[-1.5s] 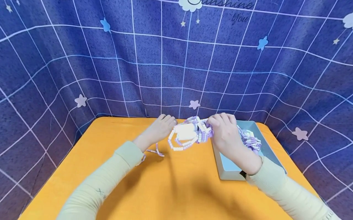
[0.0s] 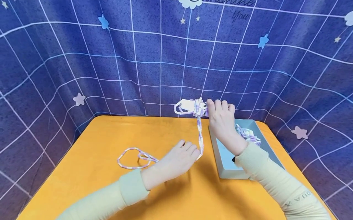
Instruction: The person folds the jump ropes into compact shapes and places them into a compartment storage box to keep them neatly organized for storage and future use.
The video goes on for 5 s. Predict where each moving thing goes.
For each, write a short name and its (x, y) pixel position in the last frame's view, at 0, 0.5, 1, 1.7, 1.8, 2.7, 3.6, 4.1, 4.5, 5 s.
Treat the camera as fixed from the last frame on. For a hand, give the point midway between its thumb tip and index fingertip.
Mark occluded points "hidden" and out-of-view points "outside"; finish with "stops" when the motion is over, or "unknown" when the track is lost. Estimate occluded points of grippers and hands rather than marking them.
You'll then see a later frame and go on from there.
purple and white beaded jump rope: (199, 108) (199, 114) (197, 123) (193, 139) (193, 139) (196, 147) (198, 143) (198, 131) (202, 120) (203, 117)
left hand: (193, 154) (195, 147) (193, 136) (183, 118) (181, 115) (172, 108) (169, 122) (184, 136) (181, 148) (184, 157)
right hand: (208, 104) (206, 109) (202, 118) (198, 130) (198, 131) (200, 137) (203, 135) (205, 122) (210, 113) (210, 112)

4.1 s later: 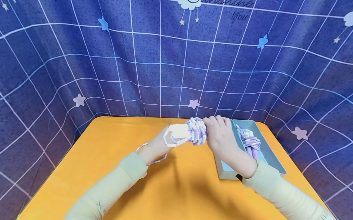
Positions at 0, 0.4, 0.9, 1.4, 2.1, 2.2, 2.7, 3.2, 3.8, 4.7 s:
purple and white beaded jump rope: (197, 131) (201, 121) (202, 118) (203, 117) (197, 128) (197, 130) (193, 140) (189, 150) (189, 155) (193, 141)
left hand: (184, 136) (181, 148) (184, 158) (185, 152) (186, 136) (186, 134) (180, 124) (176, 114) (170, 109) (172, 121)
right hand: (204, 122) (209, 114) (210, 113) (210, 112) (202, 121) (201, 123) (198, 131) (193, 139) (191, 144) (200, 129)

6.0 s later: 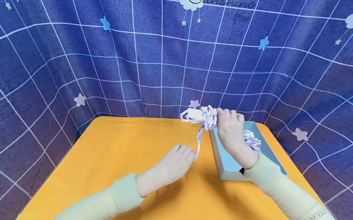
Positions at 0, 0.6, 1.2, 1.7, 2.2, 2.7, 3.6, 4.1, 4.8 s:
purple and white beaded jump rope: (207, 117) (204, 126) (196, 145) (199, 154) (202, 153) (207, 148) (206, 128) (202, 131) (199, 132)
left hand: (188, 156) (191, 147) (186, 127) (183, 123) (172, 119) (173, 126) (181, 148) (187, 146) (185, 132)
right hand: (216, 113) (211, 119) (200, 133) (200, 141) (202, 141) (203, 139) (208, 127) stops

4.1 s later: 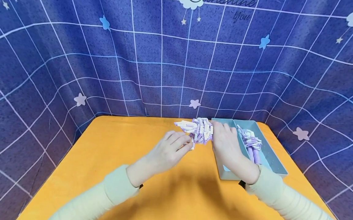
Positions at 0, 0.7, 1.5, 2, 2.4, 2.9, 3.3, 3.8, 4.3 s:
purple and white beaded jump rope: (202, 131) (199, 131) (201, 132) (201, 134) (201, 138) (203, 141) (203, 140) (219, 132) (225, 131)
left hand: (187, 145) (185, 132) (183, 130) (181, 136) (183, 147) (184, 151) (184, 146) (176, 140) (163, 141)
right hand: (208, 128) (207, 127) (208, 128) (209, 128) (208, 131) (208, 137) (208, 142) (223, 137) (226, 140)

